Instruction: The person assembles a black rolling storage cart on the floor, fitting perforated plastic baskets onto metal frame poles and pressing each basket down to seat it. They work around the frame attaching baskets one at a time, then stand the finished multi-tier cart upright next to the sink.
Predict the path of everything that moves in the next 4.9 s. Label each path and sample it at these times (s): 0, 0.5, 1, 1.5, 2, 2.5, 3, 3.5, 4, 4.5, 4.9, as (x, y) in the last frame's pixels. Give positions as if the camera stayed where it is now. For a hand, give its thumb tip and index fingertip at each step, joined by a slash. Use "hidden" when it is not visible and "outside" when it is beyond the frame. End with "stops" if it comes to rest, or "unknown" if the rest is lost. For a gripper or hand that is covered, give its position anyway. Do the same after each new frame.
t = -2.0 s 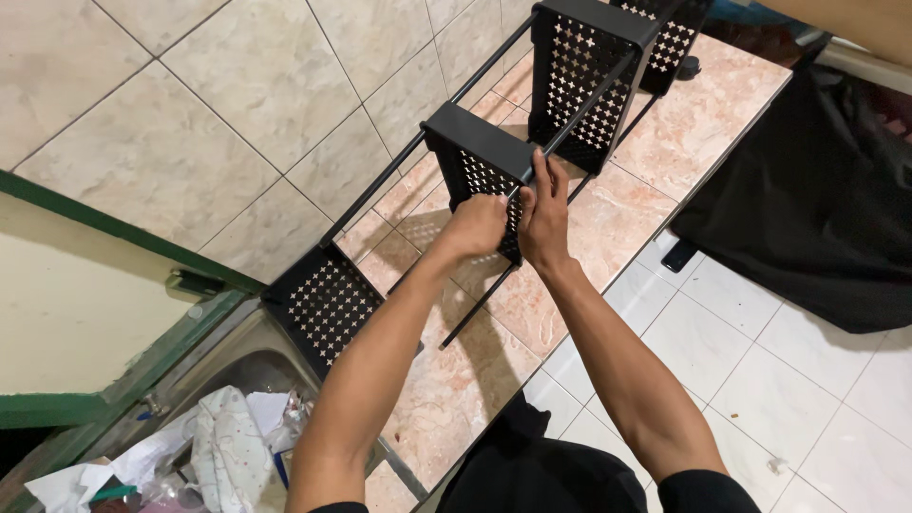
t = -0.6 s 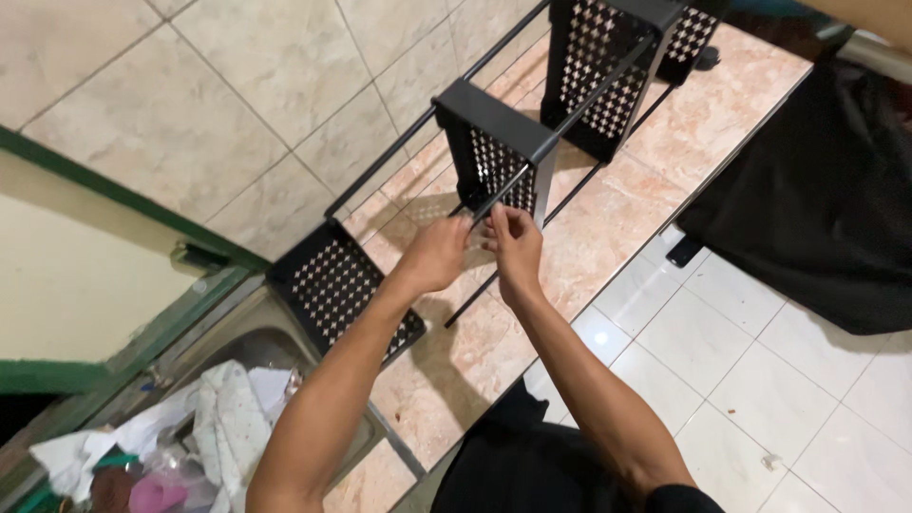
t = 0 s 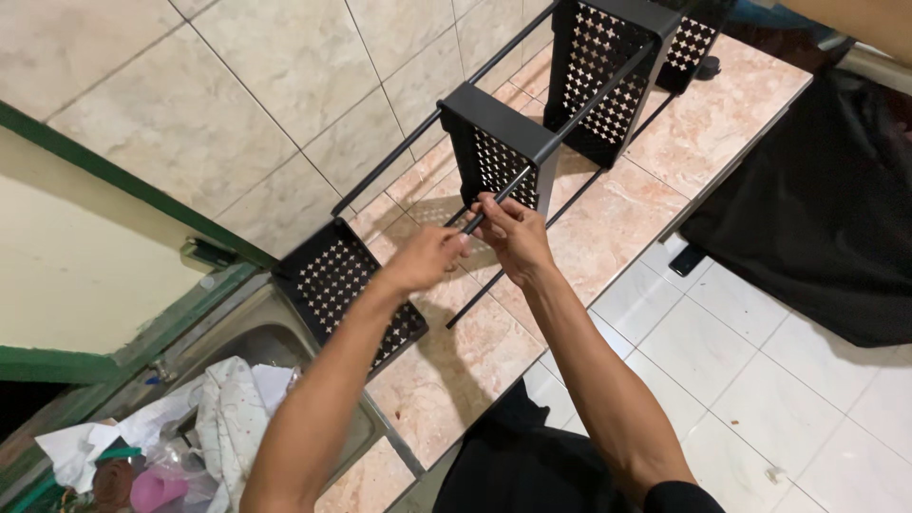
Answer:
left hand: (465, 237)/(463, 250) (460, 226)/(468, 254) (472, 237)/(466, 241) (478, 232)/(464, 244) (475, 221)/(479, 250) (475, 218)/(475, 238) (485, 228)/(469, 234) (490, 218)/(479, 229) (489, 202)/(485, 228) (491, 191)/(495, 218) (501, 203)/(482, 215)
right hand: (490, 199)/(482, 201) (489, 199)/(482, 197) (487, 199)/(487, 208) (490, 193)/(488, 204) (495, 193)/(488, 197) (539, 173)/(567, 154) (546, 166)/(540, 140) (544, 173)/(537, 142) stops

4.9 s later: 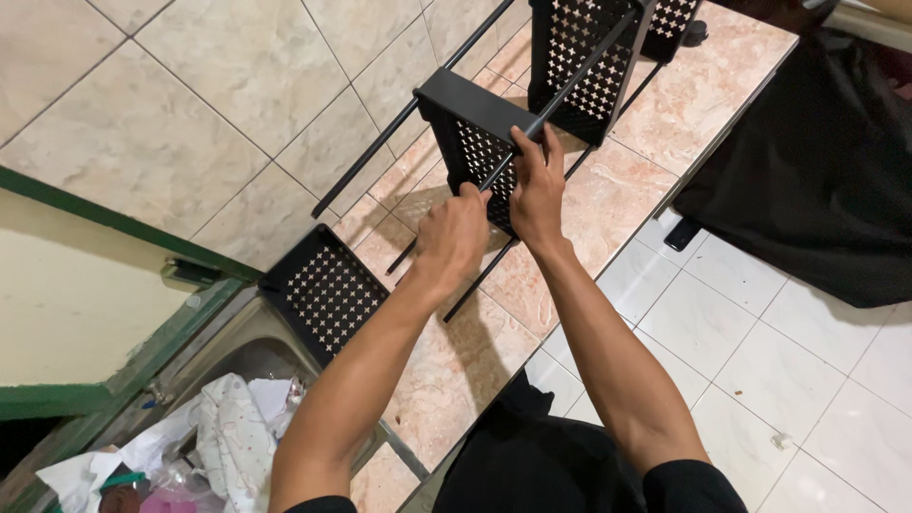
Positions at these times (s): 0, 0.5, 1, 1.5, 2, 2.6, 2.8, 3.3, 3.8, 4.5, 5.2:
left hand: (487, 197)/(469, 210) (494, 192)/(474, 210) (493, 189)/(482, 206) (465, 197)/(476, 226) (481, 206)/(469, 220) (489, 199)/(472, 210) (476, 182)/(487, 206) (487, 192)/(473, 204) (492, 186)/(478, 204) stops

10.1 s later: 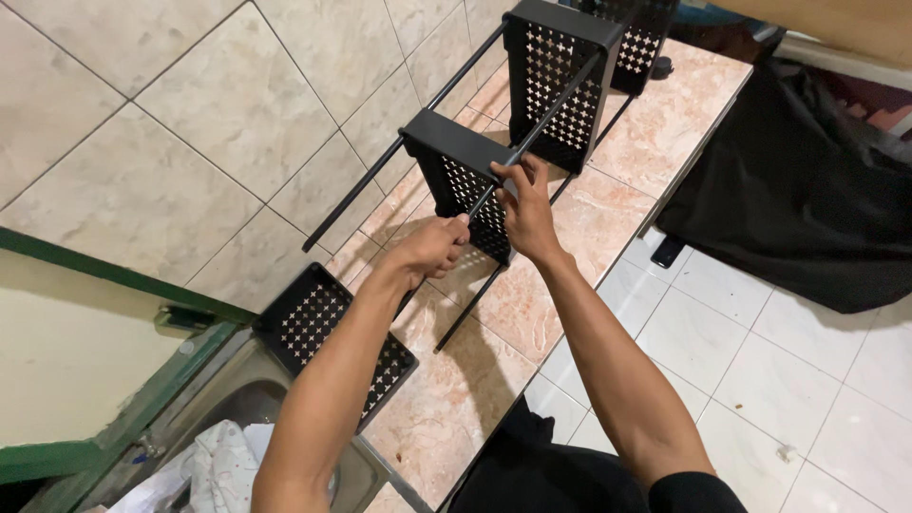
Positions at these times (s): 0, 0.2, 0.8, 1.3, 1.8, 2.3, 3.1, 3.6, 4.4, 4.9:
left hand: (466, 212)/(462, 241) (470, 225)/(457, 244) (467, 204)/(465, 236) (474, 201)/(478, 230) (474, 199)/(470, 221) (470, 227)/(452, 241) (466, 206)/(464, 226) (475, 217)/(454, 226) (472, 202)/(470, 228) (483, 220)/(465, 235)

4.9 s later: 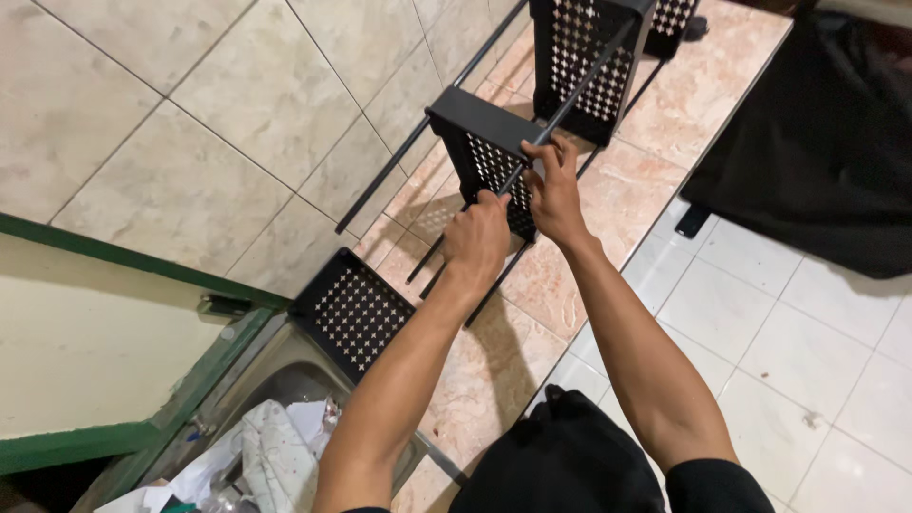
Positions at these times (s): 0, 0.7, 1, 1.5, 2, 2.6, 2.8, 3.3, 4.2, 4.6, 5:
black metal pole: (475, 229) (470, 230) (464, 231) (462, 230) (462, 228) (469, 225) (469, 219) (467, 219) (471, 219) (466, 219) (460, 218)
left hand: (508, 199)/(489, 215) (503, 195)/(491, 206) (459, 229)/(458, 258) (462, 237)/(454, 256) (462, 240)/(450, 255) (460, 219)/(458, 250) (458, 239)/(454, 246) (461, 216)/(460, 246) (478, 217)/(464, 234) (461, 212)/(460, 245) (465, 229)/(445, 240)
right hand: (530, 175)/(524, 147) (528, 173)/(522, 144) (514, 190)/(517, 147) (510, 194)/(506, 143) (519, 161)/(520, 135) (529, 155)/(530, 130) (529, 155)/(528, 128) (527, 159)/(522, 133) (530, 162)/(522, 134) (530, 161)/(521, 131) (518, 161)/(517, 130)

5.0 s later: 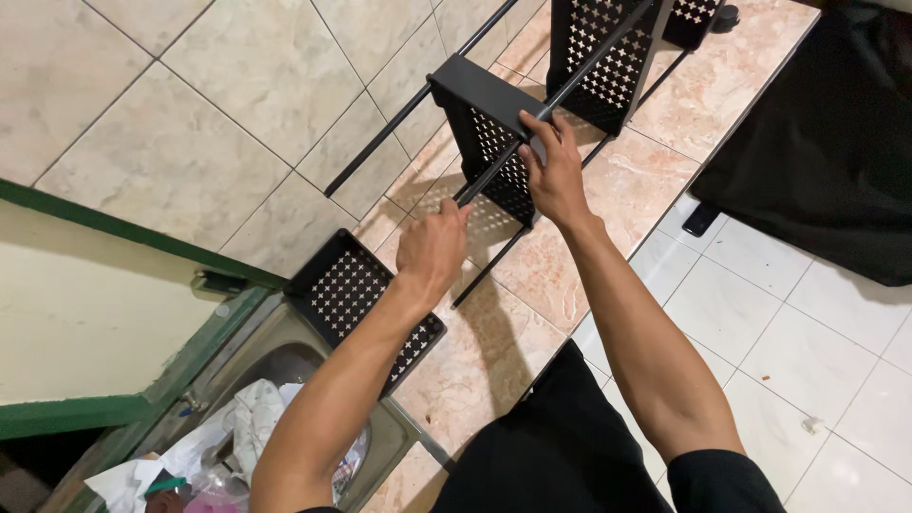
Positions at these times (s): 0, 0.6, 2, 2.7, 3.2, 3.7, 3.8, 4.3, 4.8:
left hand: (467, 215)/(446, 225) (478, 202)/(464, 215) (484, 202)/(467, 218) (483, 195)/(464, 212) (469, 186)/(462, 221) (462, 191)/(459, 227) (455, 199)/(453, 234) (466, 209)/(452, 223) (452, 204)/(451, 235)
right hand: (524, 147)/(524, 114) (529, 149)/(522, 114) (534, 148)/(526, 115) (534, 143)/(529, 112) (531, 142)/(528, 111) (526, 167)/(529, 118) (527, 158)/(513, 123) (474, 200)/(475, 192) (473, 166)/(483, 181)

